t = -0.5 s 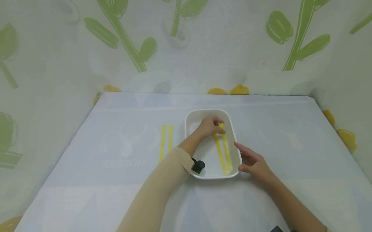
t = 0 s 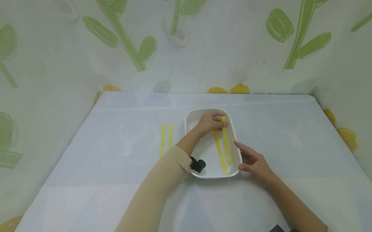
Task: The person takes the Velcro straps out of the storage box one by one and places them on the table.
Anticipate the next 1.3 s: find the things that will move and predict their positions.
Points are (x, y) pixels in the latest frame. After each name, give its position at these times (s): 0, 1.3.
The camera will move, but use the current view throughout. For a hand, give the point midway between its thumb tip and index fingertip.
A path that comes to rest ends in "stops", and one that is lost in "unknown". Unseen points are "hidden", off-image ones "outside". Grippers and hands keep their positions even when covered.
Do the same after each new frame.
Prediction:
yellow Velcro strap: (227, 140) (219, 127)
left hand: (227, 121) (221, 104)

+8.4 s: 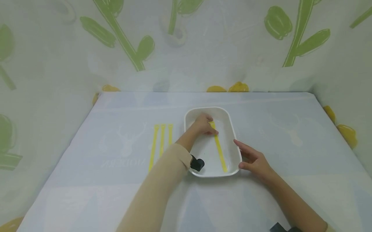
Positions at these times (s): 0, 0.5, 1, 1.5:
yellow Velcro strap: hidden (220, 148) (222, 145) (222, 140)

